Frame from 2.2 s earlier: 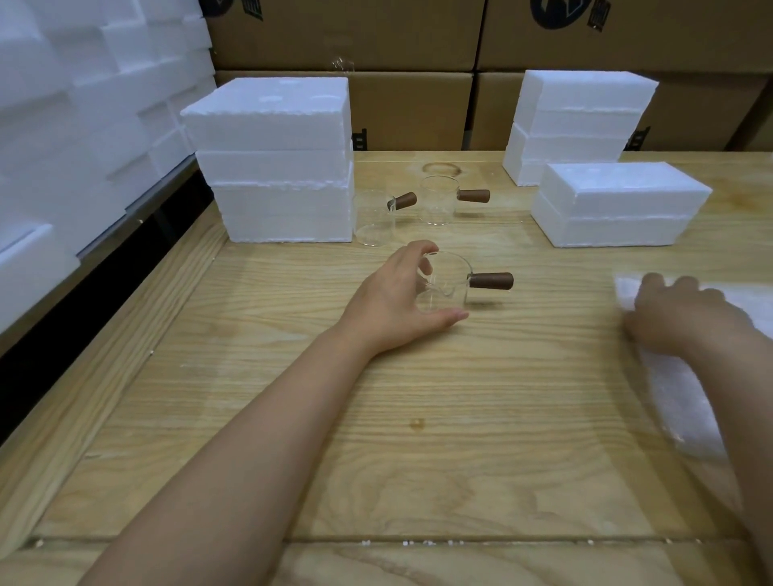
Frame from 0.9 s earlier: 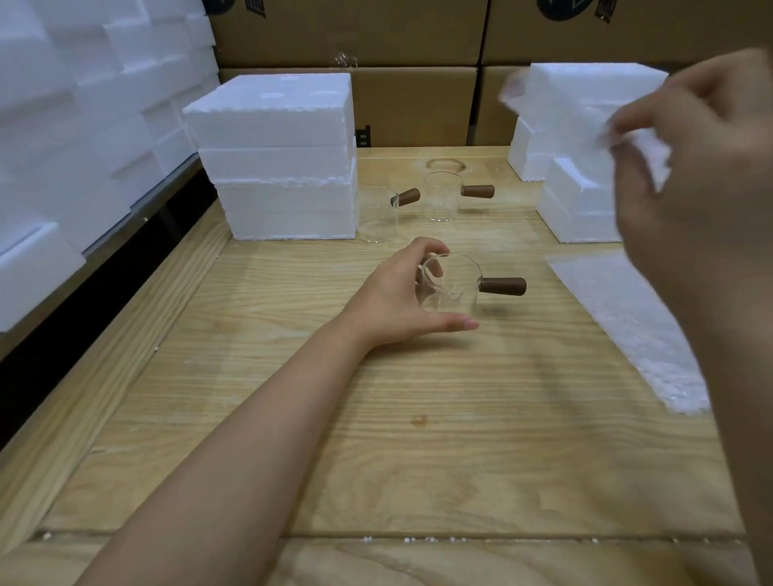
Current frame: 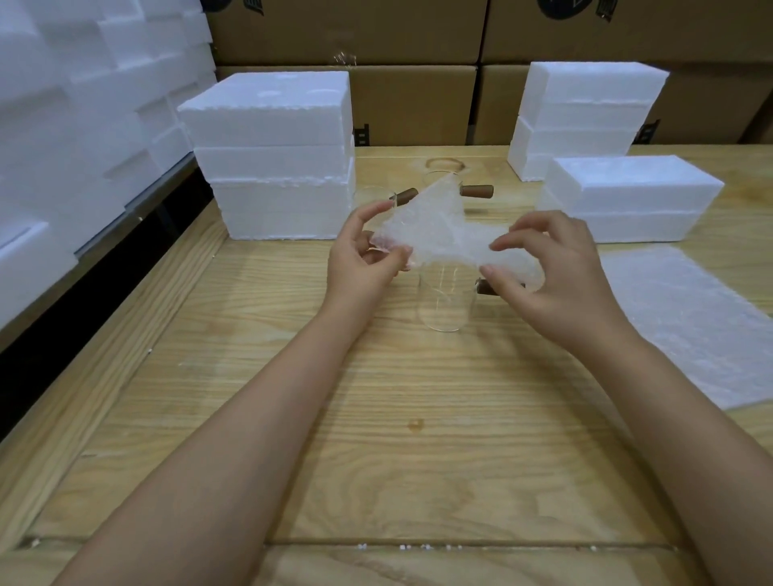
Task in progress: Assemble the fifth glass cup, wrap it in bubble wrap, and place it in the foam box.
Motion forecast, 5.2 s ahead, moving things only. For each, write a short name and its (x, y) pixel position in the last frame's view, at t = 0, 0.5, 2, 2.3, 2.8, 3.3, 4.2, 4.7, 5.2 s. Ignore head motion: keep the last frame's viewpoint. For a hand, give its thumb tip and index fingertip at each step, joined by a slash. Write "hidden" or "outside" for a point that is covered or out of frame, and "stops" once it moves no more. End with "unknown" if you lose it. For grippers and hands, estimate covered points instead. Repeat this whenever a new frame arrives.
glass cup with wooden handle: (447, 294) (447, 294) (447, 294) (453, 296) (464, 290) (467, 249) (497, 253) (478, 262) (444, 253)
bubble wrap bag: (444, 230) (446, 225) (456, 232) (462, 240) (466, 237) (477, 248) (496, 271) (506, 266) (476, 250)
left hand: (405, 251)/(395, 206) (418, 222)/(418, 230) (416, 259)/(415, 222) (424, 268)/(414, 218) (430, 285)/(416, 213) (438, 274)/(426, 207) (411, 247)/(378, 182) (470, 274)/(456, 240) (446, 207)/(444, 211)
right hand: (485, 265)/(490, 251) (475, 246)/(501, 248) (499, 219)/(533, 248) (499, 256)/(496, 296) (529, 271)/(502, 274) (517, 242)/(527, 228) (556, 227)/(552, 221) (538, 245)/(524, 240) (485, 250)/(487, 260)

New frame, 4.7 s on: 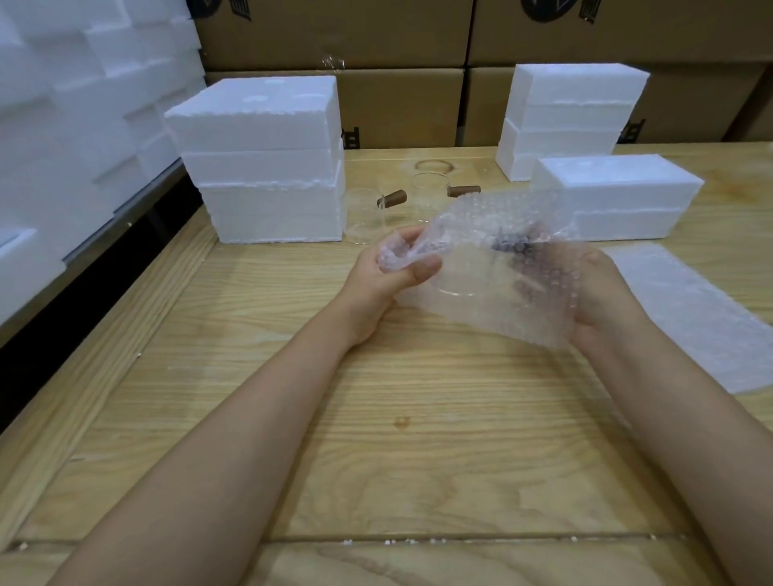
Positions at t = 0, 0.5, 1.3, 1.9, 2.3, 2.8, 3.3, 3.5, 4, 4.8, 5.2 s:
glass cup with wooden handle: (461, 262) (427, 254) (409, 253) (428, 257) (438, 270) (447, 285) (448, 285) (450, 283) (444, 278) (444, 267) (449, 268)
bubble wrap bag: (489, 266) (459, 250) (450, 223) (460, 209) (481, 223) (457, 249) (453, 278) (455, 276) (446, 275) (444, 261) (451, 264)
left hand: (452, 273)/(441, 240) (425, 209)/(429, 212) (372, 209)/(417, 215) (392, 210)/(422, 221) (436, 242)/(437, 254) (431, 278)/(439, 264) (444, 262)/(452, 246) (456, 266)/(458, 246) (440, 275)/(454, 243) (451, 279)/(440, 229) (454, 299)/(442, 239)
right hand: (521, 244)/(507, 239) (468, 250)/(470, 260) (590, 185)/(534, 214) (489, 196)/(491, 205) (498, 220)/(505, 225) (464, 246)/(467, 229) (442, 267)/(441, 261) (446, 262)/(451, 263) (441, 264)/(445, 248) (453, 269)/(460, 247) (462, 251)/(465, 260)

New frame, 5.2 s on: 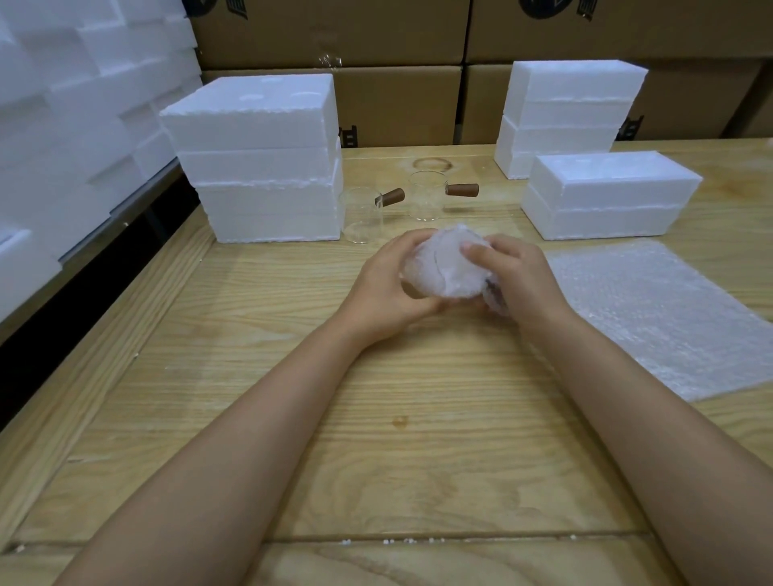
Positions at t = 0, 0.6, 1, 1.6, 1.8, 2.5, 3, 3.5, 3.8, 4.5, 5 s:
glass cup with wooden handle: (447, 266) (435, 249) (417, 249) (338, 242) stops
bubble wrap bag: (449, 262) (438, 248) (419, 247) (341, 237) stops
white foam box base: (616, 180) (616, 180) (616, 180) (616, 180) (616, 180) (615, 178) (551, 189) (505, 195) (500, 226) (448, 288) (438, 290)
white foam box lid: (608, 220) (608, 220) (608, 220) (608, 220) (608, 220) (613, 219) (552, 232) (508, 241) (506, 238) (497, 225) (497, 225)
left hand: (452, 297)/(440, 237) (421, 275)/(414, 223) (424, 260)/(407, 225) (350, 240)/(309, 205) (371, 227)/(316, 170) (572, 211)/(525, 195) (492, 196)/(478, 196) (440, 201)/(428, 192) (388, 206)/(414, 236) (353, 243)/(329, 254) (348, 254)/(290, 214)
right hand: (460, 249)/(463, 258) (481, 238)/(483, 237) (451, 245)/(457, 236) (366, 236)/(369, 225) (443, 203)/(443, 194) (727, 158)/(713, 188) (645, 176)/(628, 197) (603, 187)/(593, 224) (596, 217)/(612, 243) (530, 273)/(549, 293) (415, 211)/(414, 217)

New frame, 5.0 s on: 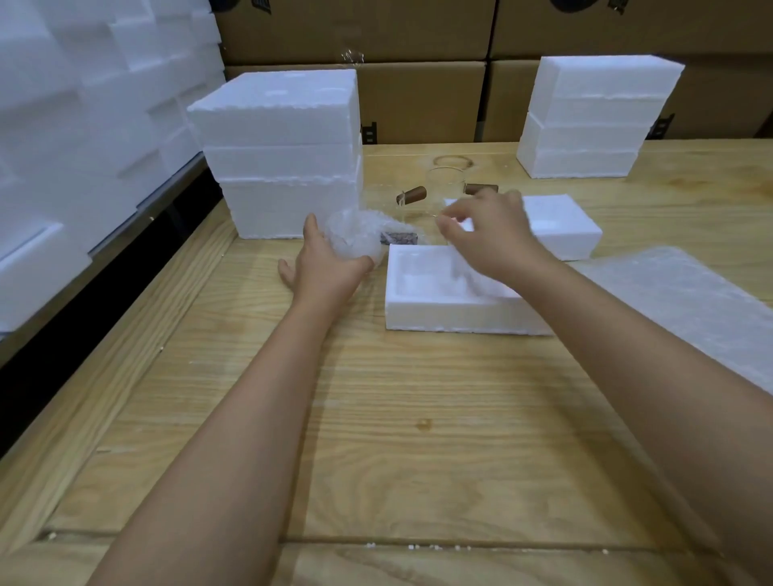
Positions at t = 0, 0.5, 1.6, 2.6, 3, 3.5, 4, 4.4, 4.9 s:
glass cup with wooden handle: (355, 239) (369, 219) (423, 201) (429, 226) (441, 229) (433, 254) (430, 261) stops
bubble wrap bag: (358, 236) (370, 216) (427, 199) (431, 222) (444, 227) (437, 250) (432, 257) stops
white foam box lid: (553, 226) (553, 226) (553, 226) (553, 226) (553, 226) (553, 226) (553, 226) (553, 226) (514, 200)
left hand: (369, 252)/(311, 211) (384, 239)/(340, 196) (417, 234)/(389, 171) (390, 202)/(394, 203) (406, 229)/(418, 194) (400, 243)/(417, 217) (392, 260)/(406, 238) (383, 241)/(388, 211) (379, 231)/(391, 222)
right hand: (440, 210)/(437, 216) (422, 210)/(418, 221) (488, 186)/(481, 206) (488, 194)/(490, 228) (496, 226)/(501, 235) (488, 248)/(494, 255) (475, 258)/(484, 262) (535, 192)/(520, 190) (541, 221)/(537, 211)

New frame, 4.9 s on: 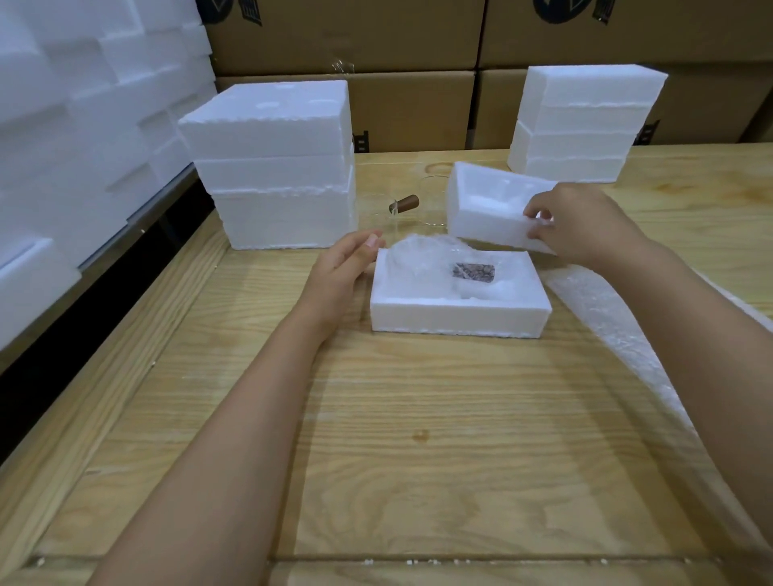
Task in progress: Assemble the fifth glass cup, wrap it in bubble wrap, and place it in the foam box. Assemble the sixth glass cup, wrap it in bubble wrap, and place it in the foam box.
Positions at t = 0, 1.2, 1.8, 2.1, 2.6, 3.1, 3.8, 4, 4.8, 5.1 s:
white foam box base: (460, 296) (460, 296) (455, 321) (456, 319) (458, 317) (469, 280) (411, 324) (330, 317) (260, 274) (258, 276)
white foam box lid: (505, 210) (481, 243) (464, 259) (468, 261) (466, 260) (475, 232) (412, 264) (329, 259) (254, 224) (253, 224)
left hand: (372, 241)/(384, 232) (386, 224)/(387, 210) (374, 221)/(382, 194) (380, 219)/(401, 218) (405, 326)/(397, 217) (408, 276)/(402, 218) (352, 257)/(349, 232) (271, 244)/(273, 229) (173, 200)/(187, 219) (165, 196)/(169, 214)
right hand: (532, 228)/(529, 218) (553, 221)/(540, 181) (528, 235)/(527, 235) (550, 225)/(539, 235) (504, 339)/(530, 233) (525, 264)/(526, 208) (460, 329)/(485, 231) (381, 321)/(402, 227) (298, 283)/(333, 191) (382, 225)/(381, 202)

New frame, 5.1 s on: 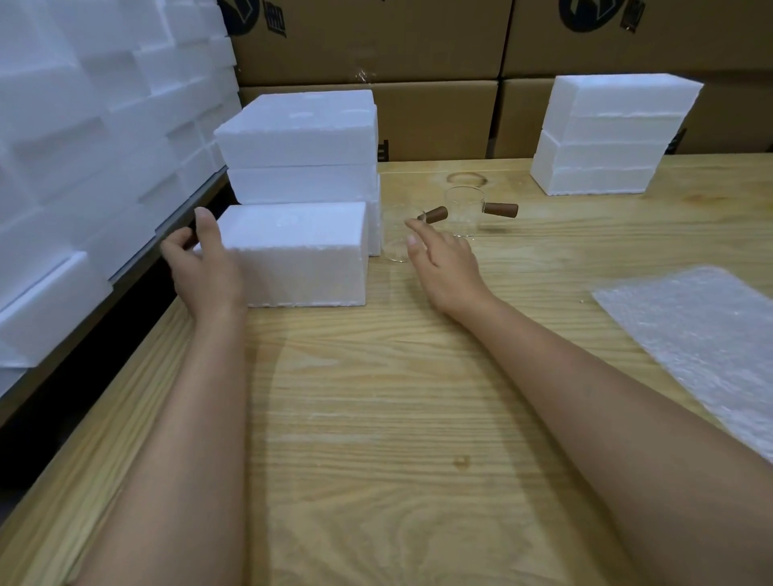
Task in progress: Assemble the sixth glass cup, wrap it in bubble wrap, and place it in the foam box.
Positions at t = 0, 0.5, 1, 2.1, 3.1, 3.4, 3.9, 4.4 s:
glass cup with wooden handle: (402, 234) (436, 264) (484, 303) (491, 286) (473, 279) (467, 280) (484, 288) (483, 289)
left hand: (197, 209)/(198, 226) (393, 257)/(369, 212) (491, 318)/(454, 259) (496, 320)/(491, 250) (473, 313)/(467, 245) (477, 310)/(464, 243) (483, 317)/(483, 251) (458, 309)/(479, 250)
right hand: (411, 237)/(408, 214) (438, 260)/(446, 257) (462, 293)/(468, 297) (504, 248)/(518, 266) (454, 310)/(484, 265) (469, 292)/(477, 264) (483, 253)/(504, 278) (435, 303)/(490, 264)

